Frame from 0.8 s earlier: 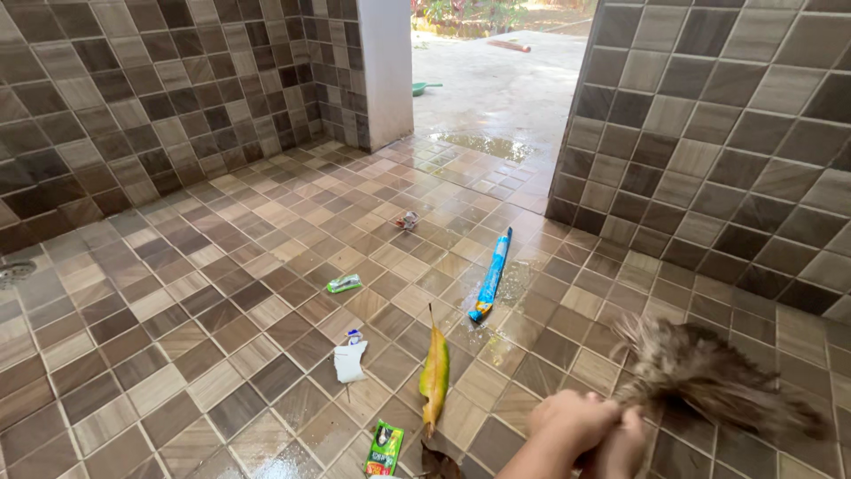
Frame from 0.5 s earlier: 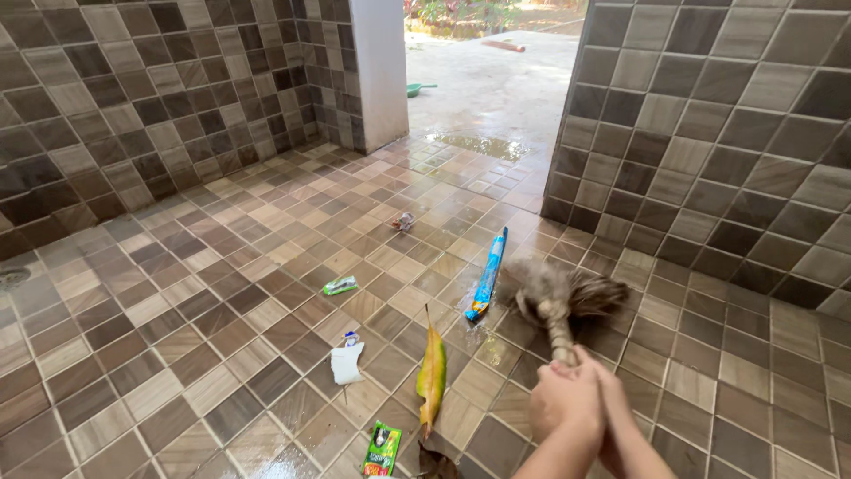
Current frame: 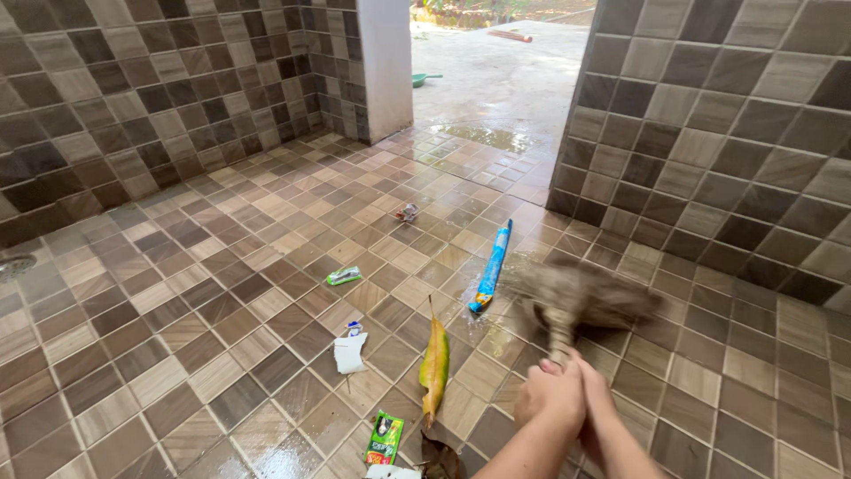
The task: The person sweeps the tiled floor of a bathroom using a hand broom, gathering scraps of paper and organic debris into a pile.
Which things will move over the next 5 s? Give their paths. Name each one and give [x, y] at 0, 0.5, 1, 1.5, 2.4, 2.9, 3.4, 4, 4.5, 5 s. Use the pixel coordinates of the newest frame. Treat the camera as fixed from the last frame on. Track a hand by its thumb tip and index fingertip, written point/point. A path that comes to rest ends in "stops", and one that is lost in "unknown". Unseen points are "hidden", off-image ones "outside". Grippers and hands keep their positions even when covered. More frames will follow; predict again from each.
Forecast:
straw hand broom: [564, 313] [622, 337] [713, 287] [703, 286] [722, 289] [662, 310] [652, 285] [623, 250] [645, 298] [665, 247]
left hand: [576, 361]/[548, 379] [608, 378]/[576, 390] [706, 300]/[699, 336] [675, 318]/[652, 358] [667, 308]/[636, 338] [630, 327]/[615, 352] [633, 322]/[613, 352] [617, 308]/[600, 332] [638, 332]/[622, 356] [621, 295]/[609, 337]
right hand: [569, 362]/[553, 360] [612, 373]/[585, 376] [683, 300]/[679, 318] [650, 321]/[650, 334] [655, 315]/[653, 328] [635, 339]/[618, 345] [639, 321]/[610, 337] [616, 310]/[597, 326] [636, 329]/[616, 341] [635, 291]/[621, 298]

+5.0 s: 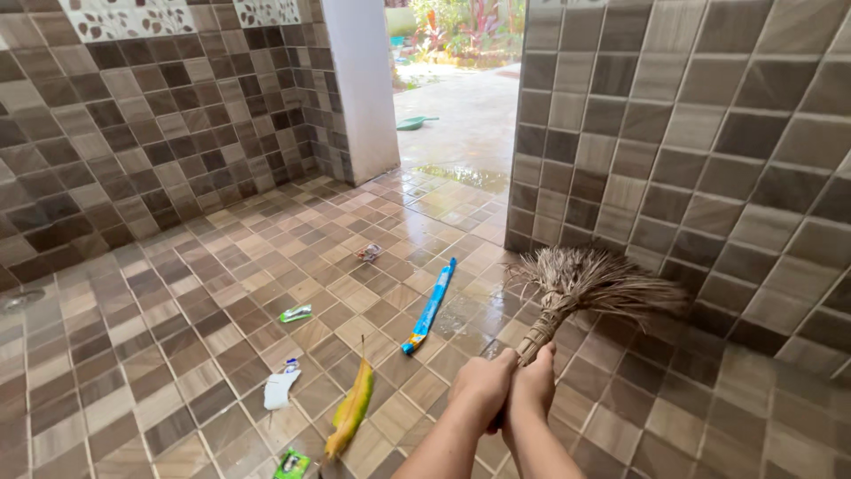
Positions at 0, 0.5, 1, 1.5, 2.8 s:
straw hand broom: [558, 301] [535, 268] [499, 245] [506, 238] outside
left hand: [510, 348]/[504, 390] [479, 317]/[478, 366] [442, 282]/[443, 315] [461, 290]/[476, 335] outside
right hand: [530, 344]/[521, 351] [503, 319]/[511, 325] [500, 288]/[496, 291] [541, 287]/[527, 299] outside

